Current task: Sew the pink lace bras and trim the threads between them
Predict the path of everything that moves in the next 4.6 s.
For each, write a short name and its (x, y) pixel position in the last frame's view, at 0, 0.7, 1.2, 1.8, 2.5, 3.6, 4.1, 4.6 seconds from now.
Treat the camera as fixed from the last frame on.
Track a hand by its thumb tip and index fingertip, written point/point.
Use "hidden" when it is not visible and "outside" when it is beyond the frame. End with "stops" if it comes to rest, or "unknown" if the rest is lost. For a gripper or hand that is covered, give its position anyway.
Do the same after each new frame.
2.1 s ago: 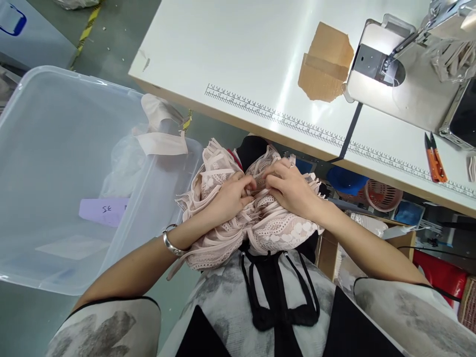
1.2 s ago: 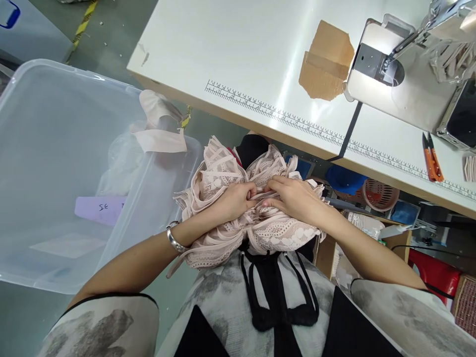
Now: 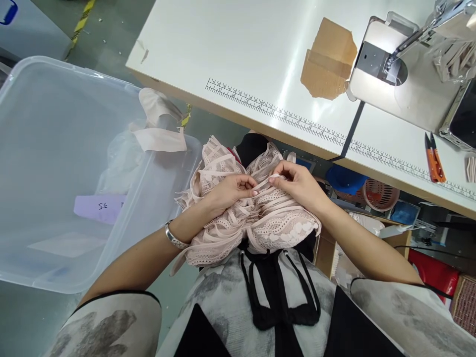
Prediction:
left hand: (264, 195)/(259, 190) (259, 188)/(255, 194) (257, 186)/(245, 199) (255, 205)/(251, 204) (238, 203)/(241, 210) (246, 200)/(252, 199) (248, 199)/(245, 202) (261, 198)/(258, 197)
right hand: (268, 179)/(274, 181) (272, 177)/(278, 181) (279, 174)/(286, 179) (282, 177)/(289, 182) (273, 189)/(265, 170) (266, 206)/(271, 201) (266, 194)/(269, 196) (272, 180)/(281, 187)

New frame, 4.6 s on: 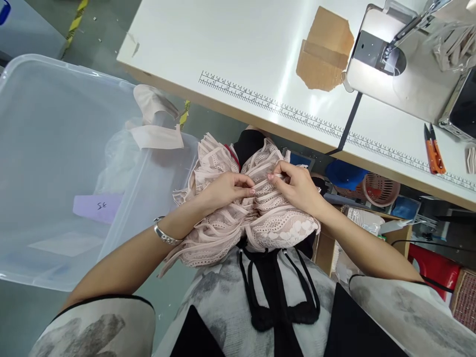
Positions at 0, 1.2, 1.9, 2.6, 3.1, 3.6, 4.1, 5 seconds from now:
left hand: (258, 193)/(256, 193) (261, 203)/(258, 198) (262, 182)/(252, 194) (261, 193)/(255, 196) (264, 191)/(258, 193) (265, 190)/(259, 191) (264, 190)/(259, 191) (237, 191)/(236, 188)
right hand: (269, 175)/(279, 182) (275, 171)/(281, 177) (273, 172)/(279, 178) (260, 185)/(268, 190) (254, 195)/(266, 197) (254, 197)/(264, 197) (256, 197)/(266, 197) (262, 184)/(262, 176)

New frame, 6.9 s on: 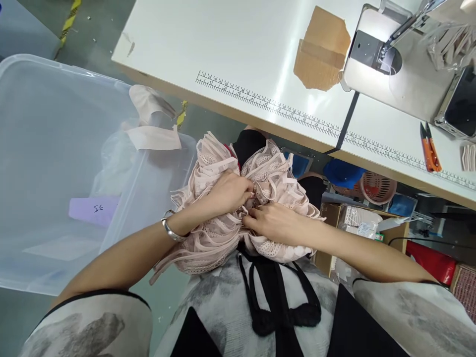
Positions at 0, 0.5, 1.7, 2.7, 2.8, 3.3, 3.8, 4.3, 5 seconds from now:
left hand: (250, 191)/(246, 198) (248, 196)/(250, 198) (251, 193)/(249, 195) (221, 200)/(221, 206) (219, 199)/(222, 203) (240, 194)/(247, 195) (245, 191)/(244, 194) (251, 191)/(248, 194) (253, 192)/(251, 192)
right hand: (254, 221)/(253, 224) (265, 186)/(269, 189) (259, 197)/(259, 199) (263, 192)/(266, 192) (266, 192)/(257, 186) (261, 200)/(263, 200) (255, 189)/(256, 189) (253, 185)/(255, 191) (258, 186)/(259, 186)

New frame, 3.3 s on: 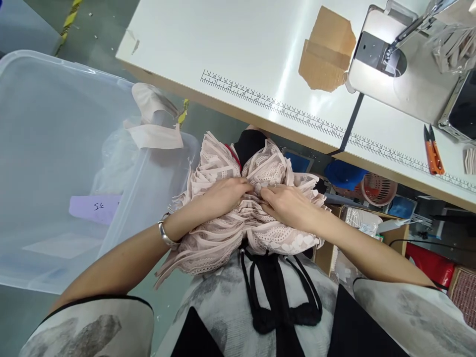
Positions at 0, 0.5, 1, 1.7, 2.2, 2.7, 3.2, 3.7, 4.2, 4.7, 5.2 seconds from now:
left hand: (241, 194)/(248, 196) (247, 192)/(246, 194) (253, 191)/(250, 195) (255, 192)/(253, 192) (256, 192)/(254, 192) (259, 200)/(254, 195) (256, 201)/(254, 196) (257, 203)/(253, 197) (254, 202)/(246, 198) (234, 211)/(226, 212) (230, 194)/(238, 189)
right hand: (263, 201)/(264, 201) (257, 189)/(257, 189) (255, 186)/(257, 191) (260, 186)/(261, 187) (260, 184)/(262, 186) (260, 184)/(262, 186) (260, 181)/(263, 186) (257, 182)/(263, 191) (258, 181)/(271, 193) (267, 186)/(243, 171) (261, 191)/(258, 194)

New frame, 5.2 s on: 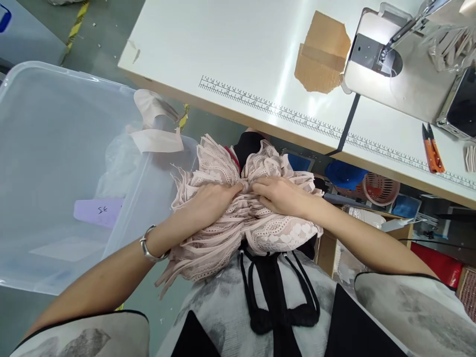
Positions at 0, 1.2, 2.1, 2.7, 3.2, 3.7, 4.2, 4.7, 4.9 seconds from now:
left hand: (230, 195)/(238, 191) (251, 193)/(251, 192) (257, 206)/(250, 200) (239, 197)/(232, 203) (237, 183)/(244, 177) (249, 187)/(250, 187) (254, 185)/(251, 186) (252, 189)/(250, 187) (253, 190)/(251, 187)
right hand: (260, 192)/(258, 195) (261, 185)/(263, 190) (259, 183)/(259, 190) (262, 186)/(264, 189) (259, 174)/(256, 177) (256, 185)/(259, 183) (255, 180)/(257, 182) stops

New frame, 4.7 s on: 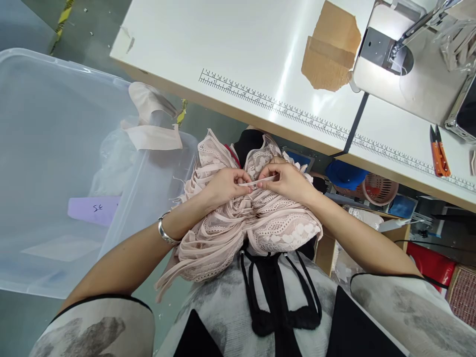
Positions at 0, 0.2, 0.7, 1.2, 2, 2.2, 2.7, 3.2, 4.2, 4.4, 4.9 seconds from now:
left hand: (254, 191)/(251, 188) (254, 191)/(253, 188) (255, 192)/(251, 189) (255, 193)/(250, 190) (224, 193)/(230, 187) (223, 183)/(229, 174) (241, 196)/(245, 200) (251, 187)/(249, 191) (254, 192)/(249, 191) (252, 191)/(246, 192) (241, 205)/(244, 208)
right hand: (257, 183)/(260, 182) (256, 182)/(259, 183) (254, 185)/(256, 184) (257, 179)/(261, 182) (259, 174)/(244, 167) (241, 174)/(241, 176) (265, 200)/(264, 197) (257, 185)/(265, 184) (256, 186)/(255, 184) (257, 190)/(256, 188) (261, 190)/(255, 185)

